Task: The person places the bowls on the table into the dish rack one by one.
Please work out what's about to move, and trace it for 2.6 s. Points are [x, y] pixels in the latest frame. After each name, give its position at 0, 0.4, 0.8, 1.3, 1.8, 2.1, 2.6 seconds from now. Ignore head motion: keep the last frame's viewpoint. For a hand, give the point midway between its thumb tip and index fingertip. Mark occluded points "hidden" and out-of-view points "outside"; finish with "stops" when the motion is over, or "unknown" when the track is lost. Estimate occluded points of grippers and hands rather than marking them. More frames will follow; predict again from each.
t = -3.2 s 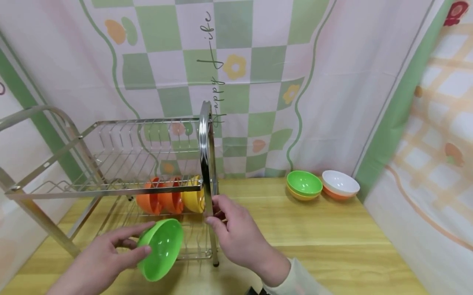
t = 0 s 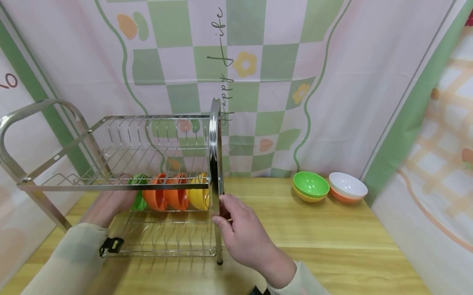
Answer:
right hand: [222, 216] [221, 215] [223, 216] [228, 218] [269, 206] [292, 203] [335, 200]

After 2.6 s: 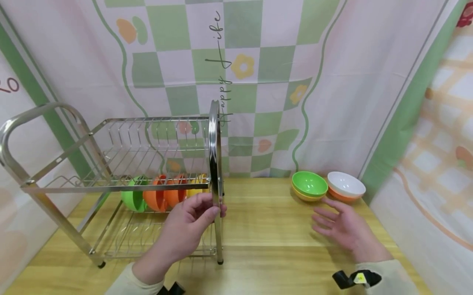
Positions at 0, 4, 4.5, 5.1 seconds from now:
white bowl: [345, 185] [345, 179] [341, 184] [328, 205]
right hand: [334, 198] [371, 182] [367, 185] [356, 202]

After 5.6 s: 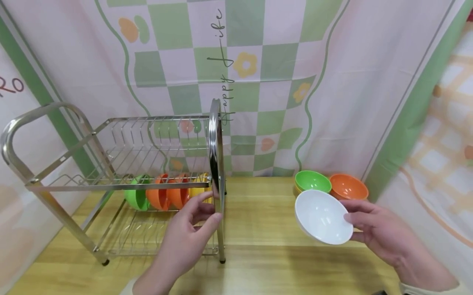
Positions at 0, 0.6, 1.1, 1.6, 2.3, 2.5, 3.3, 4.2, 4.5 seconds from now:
white bowl: [324, 217] [316, 231] [302, 249] [291, 254] [284, 258] [283, 258] [280, 258] [243, 272] [225, 272]
left hand: [230, 205] [245, 242] [262, 234] [267, 234] [270, 235] [269, 236] [267, 233] [236, 250] [220, 250]
right hand: [351, 211] [344, 220] [330, 234] [320, 239] [313, 242] [311, 242] [308, 243] [294, 201] [261, 191]

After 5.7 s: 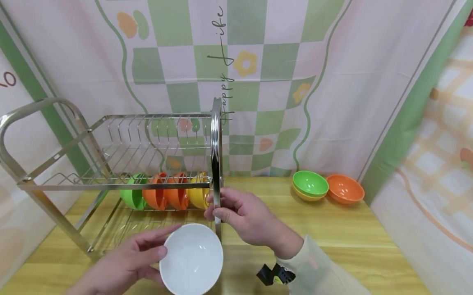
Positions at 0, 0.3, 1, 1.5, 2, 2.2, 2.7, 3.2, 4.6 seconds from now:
white bowl: [191, 260] [173, 234] [182, 224] [187, 225] [191, 227] [193, 227] [197, 228] [198, 228] [200, 239]
left hand: [184, 237] [168, 219] [194, 210] [202, 209] [206, 211] [209, 211] [212, 212] [212, 214] [219, 209]
right hand: [220, 208] [220, 209] [219, 208] [220, 208] [219, 209] [219, 208] [219, 209] [219, 209] [305, 181]

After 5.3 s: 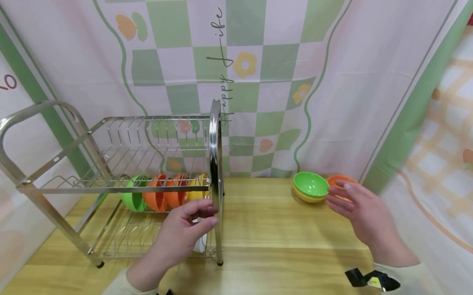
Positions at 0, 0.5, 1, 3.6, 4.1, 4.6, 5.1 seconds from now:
orange plastic bowl: [342, 184] [342, 184] [342, 184] [352, 187] [350, 181] [349, 177] [345, 180]
right hand: [349, 184] [380, 185] [383, 195] [373, 192] [374, 188] [374, 179] [374, 182]

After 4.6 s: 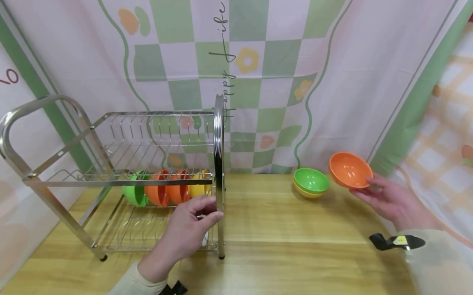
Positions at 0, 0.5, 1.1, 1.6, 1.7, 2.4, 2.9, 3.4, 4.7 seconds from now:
orange plastic bowl: [351, 171] [347, 173] [323, 189] [306, 205] [304, 208] [289, 231] [288, 233] [280, 247] [270, 253]
left hand: [234, 210] [234, 212] [234, 211] [234, 211] [234, 211] [230, 210] [236, 236] [252, 230] [257, 233]
right hand: [374, 175] [374, 178] [350, 187] [333, 199] [330, 201] [315, 217] [314, 220] [307, 229] [296, 234]

